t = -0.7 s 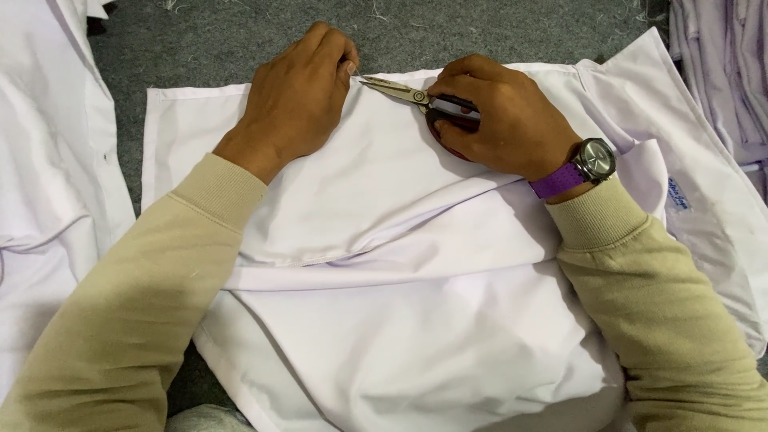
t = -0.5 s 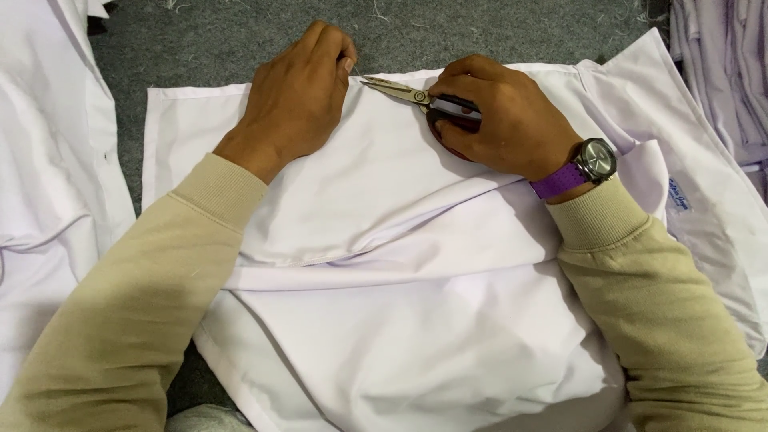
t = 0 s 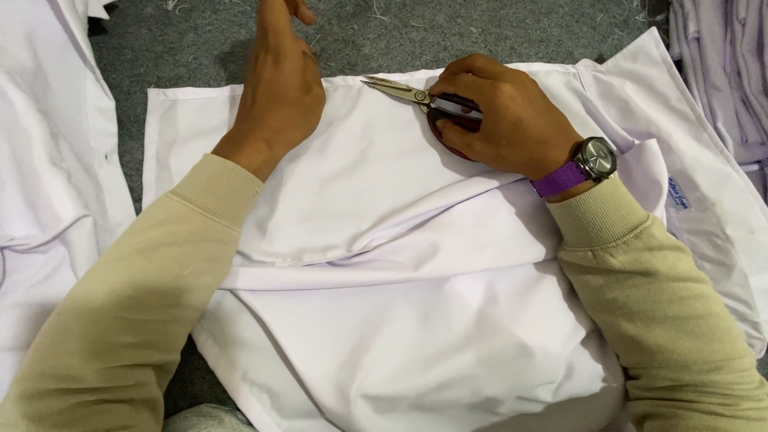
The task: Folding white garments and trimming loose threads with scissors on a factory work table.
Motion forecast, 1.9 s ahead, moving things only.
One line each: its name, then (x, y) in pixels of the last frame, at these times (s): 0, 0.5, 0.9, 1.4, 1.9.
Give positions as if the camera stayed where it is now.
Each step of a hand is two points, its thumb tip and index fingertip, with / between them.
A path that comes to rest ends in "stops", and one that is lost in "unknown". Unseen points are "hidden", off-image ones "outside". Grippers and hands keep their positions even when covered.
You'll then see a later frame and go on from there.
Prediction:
scissors with dark red and black handles: (430, 101) (446, 78) stops
left hand: (296, 58)/(312, 20) (353, 82)/(362, 69) (356, 78)/(357, 77) (354, 91)/(362, 89) (340, 90)/(360, 78)
right hand: (443, 123)/(431, 90) (456, 100)/(449, 72) stops

